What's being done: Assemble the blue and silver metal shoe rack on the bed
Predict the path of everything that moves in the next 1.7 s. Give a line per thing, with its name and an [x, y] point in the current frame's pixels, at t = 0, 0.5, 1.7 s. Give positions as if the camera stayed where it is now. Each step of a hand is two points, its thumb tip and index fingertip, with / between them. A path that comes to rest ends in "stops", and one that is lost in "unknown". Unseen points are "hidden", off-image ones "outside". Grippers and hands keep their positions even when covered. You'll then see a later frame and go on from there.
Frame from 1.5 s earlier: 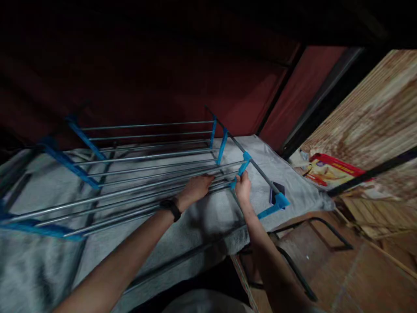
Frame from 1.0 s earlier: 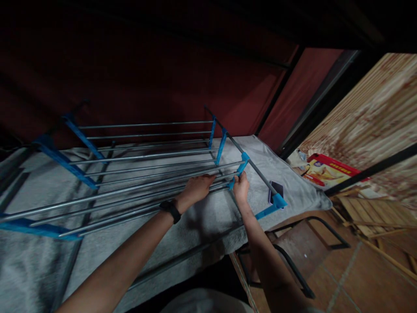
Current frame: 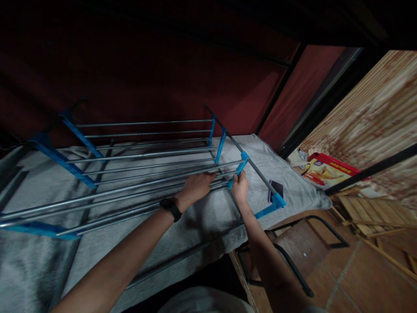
blue and silver metal shoe rack: [165, 179] [168, 181] [179, 184]
left hand: [209, 181]/[216, 177] [208, 182]/[217, 179] [186, 191]/[189, 190]
right hand: [236, 177]/[236, 174] [234, 176]/[236, 174] [229, 183]/[232, 173]

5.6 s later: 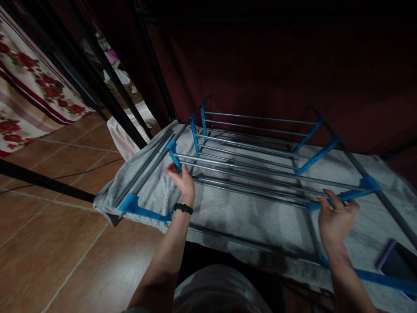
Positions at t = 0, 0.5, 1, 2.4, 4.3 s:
left hand: [183, 166]/[174, 163] [181, 167]/[184, 170] [185, 161]/[191, 166] [184, 161]/[187, 169] [184, 161]/[184, 168]
right hand: [320, 196]/[327, 191] [320, 196]/[327, 192] [320, 196]/[327, 191] [326, 202]/[349, 195] [322, 200]/[346, 192]

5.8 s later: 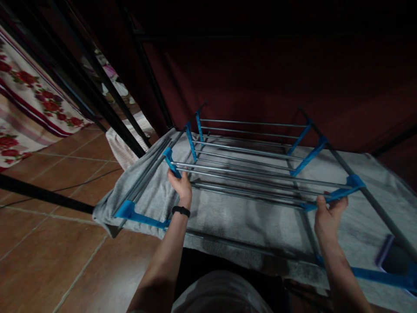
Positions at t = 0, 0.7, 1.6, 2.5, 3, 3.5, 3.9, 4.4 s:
blue and silver metal shoe rack: [249, 179] [250, 178] [252, 178] [252, 178] [252, 179] [243, 176] [240, 171] [242, 171]
right hand: [315, 198]/[335, 191] [318, 200]/[337, 195] [248, 181]/[247, 183] [247, 181]/[250, 184] [247, 181]/[249, 185] [248, 181]/[247, 181] [267, 182]/[267, 180] [271, 182]/[268, 181]

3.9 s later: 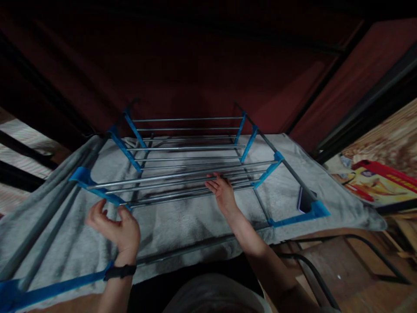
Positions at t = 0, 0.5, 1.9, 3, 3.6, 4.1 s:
blue and silver metal shoe rack: [189, 174] [191, 173] [191, 172] [198, 177] [203, 177] [203, 178]
left hand: [125, 207]/[106, 199] [196, 187]/[199, 178] [194, 186]/[198, 180] stops
right hand: [217, 178]/[217, 176] [221, 177]/[219, 176] [260, 176]/[265, 170] [263, 181]/[264, 175] stops

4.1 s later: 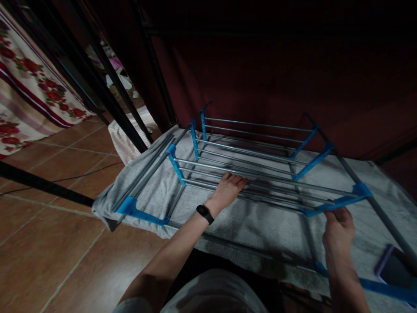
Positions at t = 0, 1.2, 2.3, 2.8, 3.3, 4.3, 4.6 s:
blue and silver metal shoe rack: [252, 180] [252, 180] [245, 176] [243, 175] [248, 179] stops
right hand: [324, 210]/[329, 204] [322, 210]/[326, 204] [319, 210]/[324, 204] [319, 212]/[323, 207] [315, 217]/[325, 211] [222, 173]/[220, 169] [225, 173]/[223, 168]

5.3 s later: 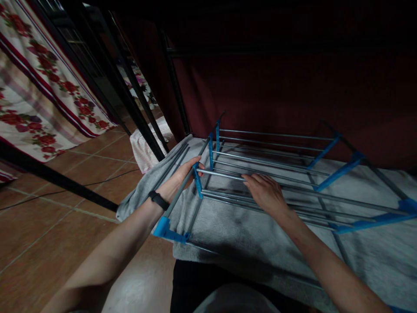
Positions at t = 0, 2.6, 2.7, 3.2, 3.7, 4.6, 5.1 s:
left hand: [202, 157]/[204, 169] [205, 156]/[203, 162] [204, 156]/[203, 163] [202, 157]/[204, 168] [203, 156]/[204, 168] [206, 197]/[206, 188] [208, 194]/[204, 191]
right hand: [246, 184]/[242, 178] [401, 187]/[396, 184] [375, 183]/[367, 172] [257, 186]/[258, 186] [256, 185]/[259, 187] [237, 204]/[235, 199] [235, 200]/[235, 200]

